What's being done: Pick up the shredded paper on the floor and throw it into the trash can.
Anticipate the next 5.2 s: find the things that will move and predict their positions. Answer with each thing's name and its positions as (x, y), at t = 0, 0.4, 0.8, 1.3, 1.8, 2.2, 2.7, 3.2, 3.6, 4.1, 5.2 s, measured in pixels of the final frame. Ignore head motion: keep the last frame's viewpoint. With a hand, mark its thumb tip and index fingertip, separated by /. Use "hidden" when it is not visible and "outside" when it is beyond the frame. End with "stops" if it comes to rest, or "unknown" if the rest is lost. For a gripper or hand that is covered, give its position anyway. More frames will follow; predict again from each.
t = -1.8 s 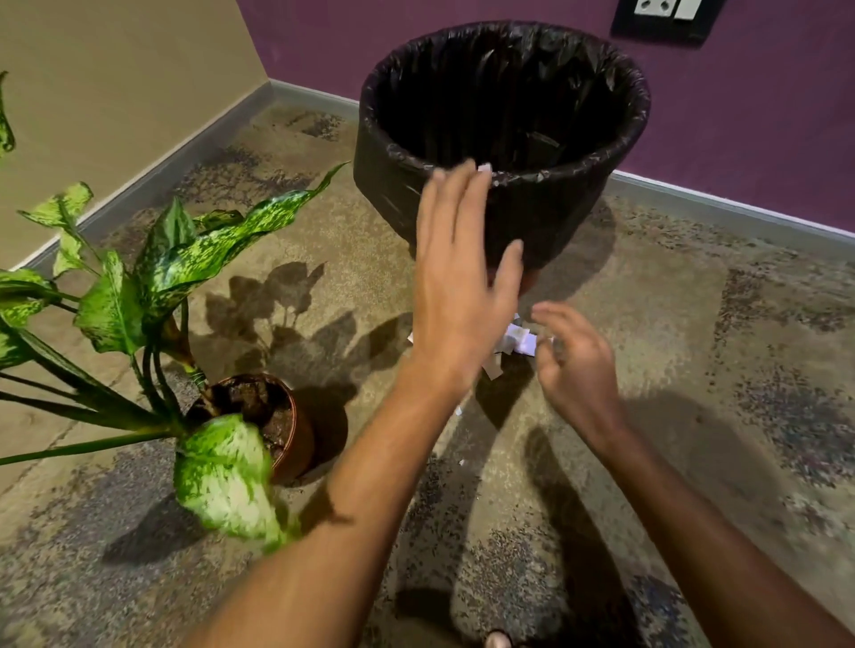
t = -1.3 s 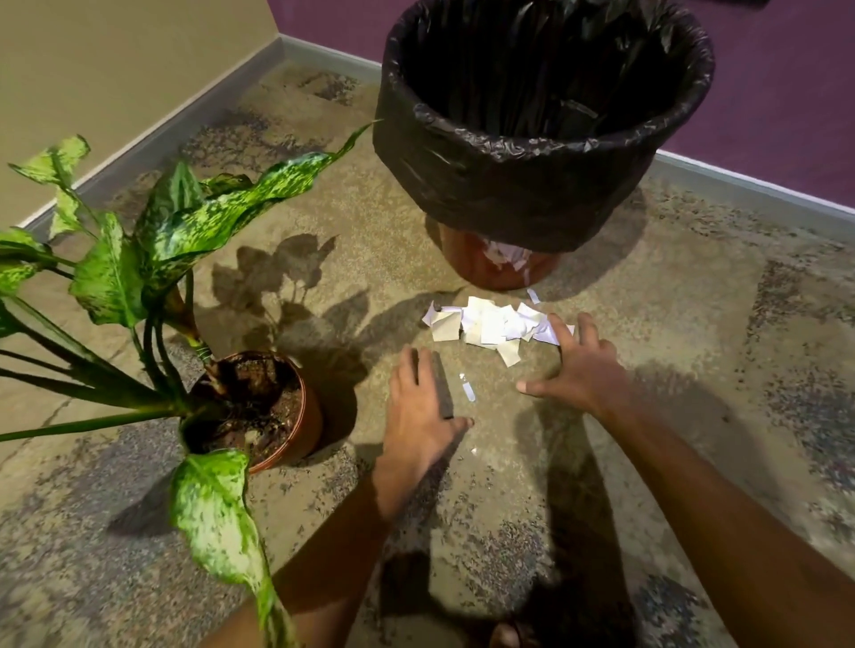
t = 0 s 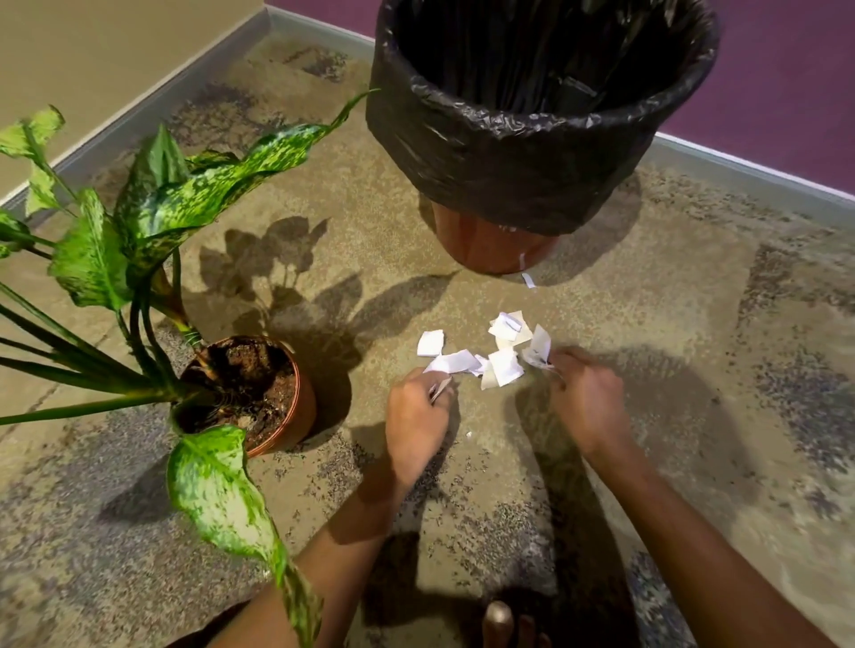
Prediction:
bunch of white paper scraps: (445, 377) (495, 271) (516, 24) hidden hidden hidden hidden hidden hidden hidden hidden
bunch of white paper scraps: (540, 350) (628, 213) (576, 56) hidden hidden hidden hidden hidden hidden hidden hidden
small white paper scrap: (430, 343) (430, 343) (430, 343) (430, 343) (430, 343) (439, 338) (460, 362) (452, 358) (450, 355) (569, 150) hidden
white and cream paper pieces: (504, 351) (504, 351) (504, 351) (504, 351) (504, 351) (497, 356) (517, 354) (526, 302) (519, 311) (604, 198) hidden
left hand: (451, 382)/(450, 373) (500, 295)/(502, 259) (508, 86)/(520, 42) (531, 65)/outside (493, 370)/(442, 304) (481, 397)/(456, 328) (456, 371)/(459, 367) (456, 369)/(445, 369) (451, 367)/(446, 365) (518, 192)/(523, 179) (482, 362)/(484, 326)
right hand: (560, 381)/(546, 360) (629, 239)/(623, 235) (626, 66)/(592, 6) (628, 131)/(602, 83) (504, 339)/(502, 304) (495, 390)/(486, 337) (513, 353)/(513, 337) (525, 297)/(538, 286) (520, 307)/(515, 305) (554, 199)/(549, 195) (539, 329)/(530, 308)

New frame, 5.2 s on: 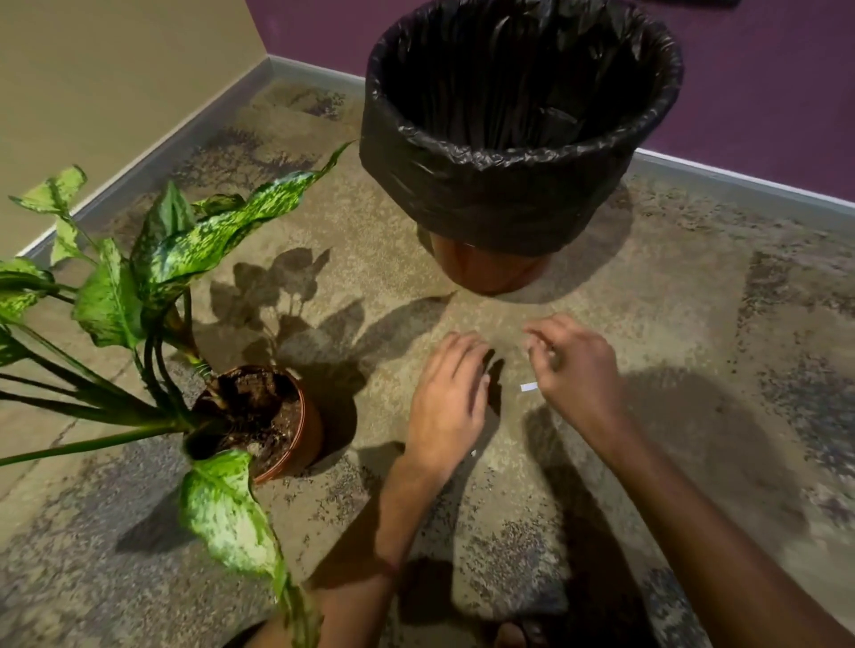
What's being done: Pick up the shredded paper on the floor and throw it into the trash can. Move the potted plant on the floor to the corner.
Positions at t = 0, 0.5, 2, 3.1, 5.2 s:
left hand: (481, 381)/(481, 346) (468, 466)/(477, 447) (550, 210)/(531, 125) (271, 537)/(165, 487) (247, 514)/(198, 458)
right hand: (534, 346)/(525, 326) (535, 402)/(522, 391) (584, 154)/(556, 123) (301, 475)/(283, 392) unknown

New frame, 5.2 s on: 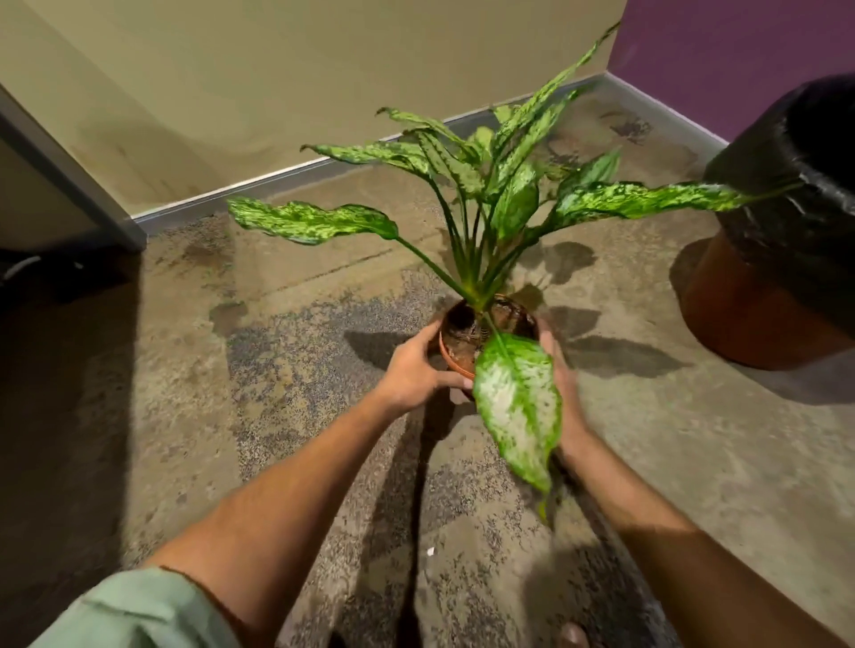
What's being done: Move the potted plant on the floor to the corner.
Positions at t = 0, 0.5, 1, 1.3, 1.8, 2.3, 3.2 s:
leafy potted plant: (484, 305) (468, 309) (466, 307) (464, 307) (466, 309) (464, 310) (482, 283)
left hand: (466, 385)/(446, 329) (456, 411)/(422, 349) (478, 405)/(440, 325) (473, 408)/(423, 319) (487, 406)/(437, 333) (464, 405)/(436, 329) (489, 378)/(457, 301)

